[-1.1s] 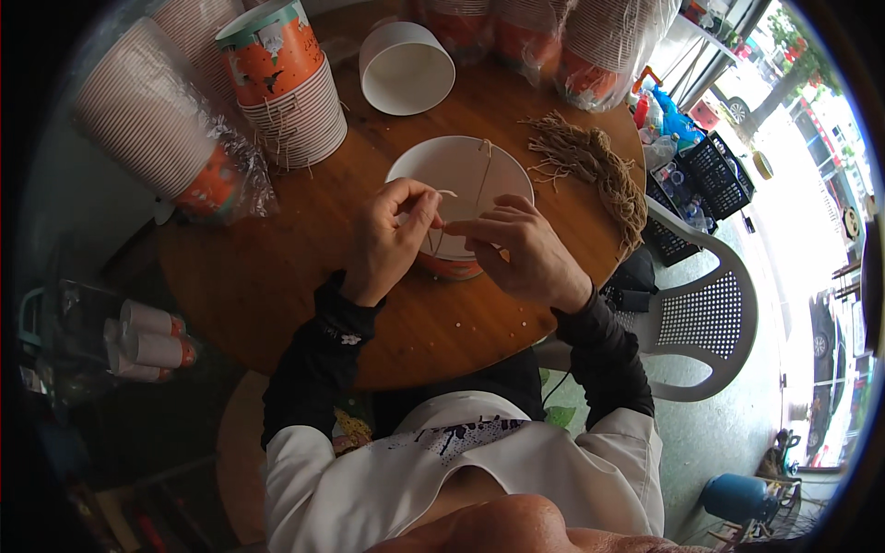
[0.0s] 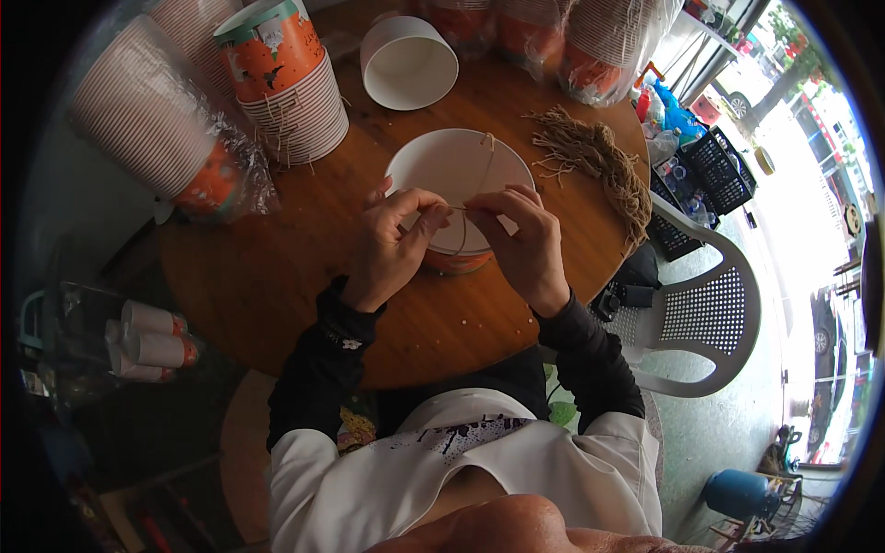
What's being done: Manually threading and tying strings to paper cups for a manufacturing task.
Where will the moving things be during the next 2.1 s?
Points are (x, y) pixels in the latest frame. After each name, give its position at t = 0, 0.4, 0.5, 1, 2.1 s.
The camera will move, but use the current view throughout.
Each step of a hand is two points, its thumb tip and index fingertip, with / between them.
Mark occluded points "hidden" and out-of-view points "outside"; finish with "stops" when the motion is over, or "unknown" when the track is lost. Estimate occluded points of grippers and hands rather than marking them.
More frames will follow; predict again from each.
orange paper cup with white interior: (458, 199) (461, 197) (464, 198) (476, 201) (489, 209)
right hand: (479, 216)/(476, 202) (497, 200)/(496, 193) (499, 198)/(501, 193) (492, 241)/(480, 219) (463, 229)/(466, 216)

